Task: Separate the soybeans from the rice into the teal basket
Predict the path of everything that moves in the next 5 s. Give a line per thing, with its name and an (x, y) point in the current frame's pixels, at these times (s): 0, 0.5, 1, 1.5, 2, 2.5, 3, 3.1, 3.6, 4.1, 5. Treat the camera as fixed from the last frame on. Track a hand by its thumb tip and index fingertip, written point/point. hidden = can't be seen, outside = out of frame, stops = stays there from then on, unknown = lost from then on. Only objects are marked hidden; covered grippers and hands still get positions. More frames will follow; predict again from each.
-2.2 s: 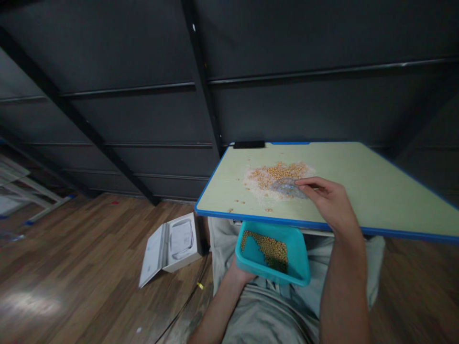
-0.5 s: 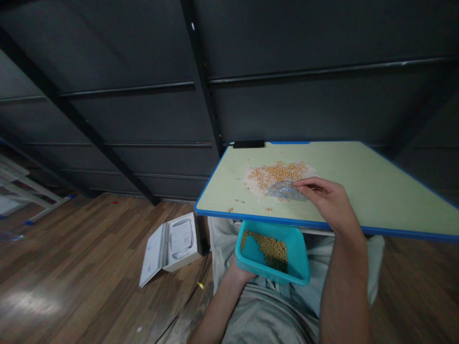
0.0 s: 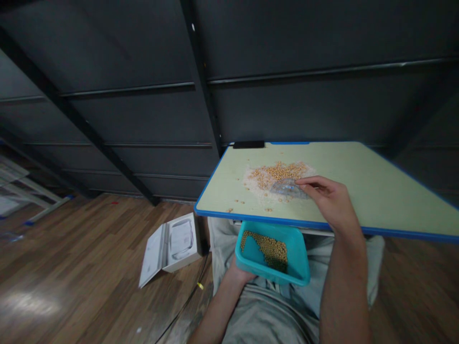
clear plastic protractor: (288, 188) (287, 190) (286, 193) (285, 198) (283, 200) (283, 201) (283, 202) (284, 198) (289, 193) (289, 193) (292, 199)
right hand: (300, 185)/(296, 184) (298, 186)/(294, 186) (298, 188)/(292, 188) (295, 191)/(290, 193) (293, 194)/(289, 195) (292, 196)/(288, 196) (293, 195)/(289, 194) (294, 193)/(290, 191) (298, 186)/(295, 186) (297, 186)/(294, 186) (300, 189)/(297, 191)

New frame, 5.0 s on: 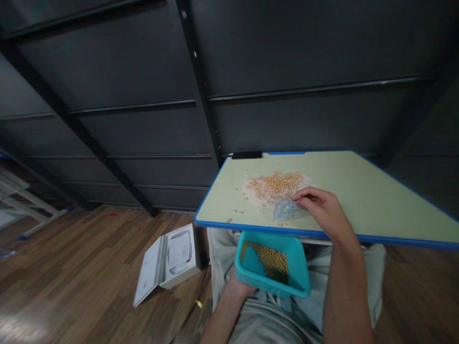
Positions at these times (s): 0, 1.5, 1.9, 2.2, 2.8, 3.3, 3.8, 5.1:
clear plastic protractor: (290, 209) (291, 210) (283, 214) (277, 217) (276, 217) (278, 210) (277, 217) (260, 212)
right hand: (297, 199)/(294, 201) (299, 199)/(295, 201) (290, 206)/(288, 206) (286, 213)/(283, 211) (285, 213)/(283, 212) (286, 209)/(284, 208) (285, 213)/(283, 212) (270, 207)/(266, 209)

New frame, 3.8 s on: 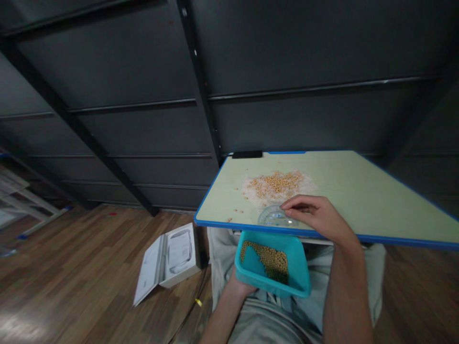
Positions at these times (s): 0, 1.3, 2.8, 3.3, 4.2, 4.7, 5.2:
clear plastic protractor: (277, 216) (260, 211) (291, 189) (299, 183) (291, 188) (290, 190) (288, 192)
right hand: (285, 212)/(283, 211) (270, 206)/(266, 208) (298, 188)/(296, 186) (305, 186)/(304, 177) (299, 192)/(292, 185) (301, 191)/(294, 185) (302, 192)/(292, 189)

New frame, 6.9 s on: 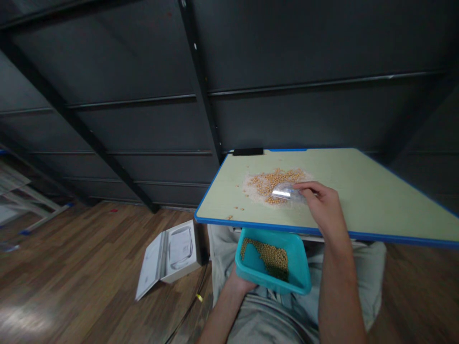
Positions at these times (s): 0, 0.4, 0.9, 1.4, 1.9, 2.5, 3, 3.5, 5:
clear plastic protractor: (288, 192) (287, 193) (288, 193) (287, 193) (286, 193) (282, 195) (280, 197) (280, 200) (280, 205)
right hand: (302, 189)/(292, 188) (301, 190)/(291, 189) (301, 190)/(293, 190) (300, 190)/(291, 190) (300, 190)/(292, 191) (294, 191)/(287, 191) (293, 192)/(285, 193) (292, 193)/(283, 196) (290, 195)/(283, 198)

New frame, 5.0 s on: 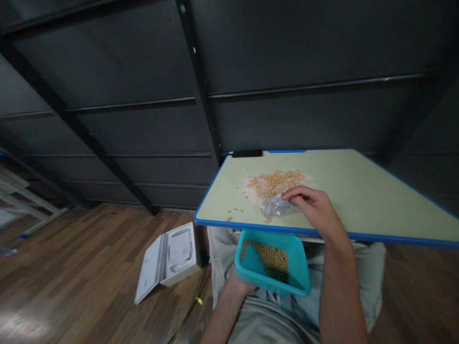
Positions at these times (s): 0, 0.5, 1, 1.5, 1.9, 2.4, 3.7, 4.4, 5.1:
clear plastic protractor: (280, 206) (280, 207) (279, 208) (278, 211) (276, 212) (273, 213) (276, 201) (273, 206) (272, 207)
right hand: (290, 197)/(283, 200) (290, 197)/(283, 201) (288, 199)/(281, 203) (287, 202)/(281, 205) (283, 204)/(280, 207) (282, 208)/(279, 210) (285, 197)/(280, 197) (282, 201)/(277, 201) (282, 202)/(276, 202)

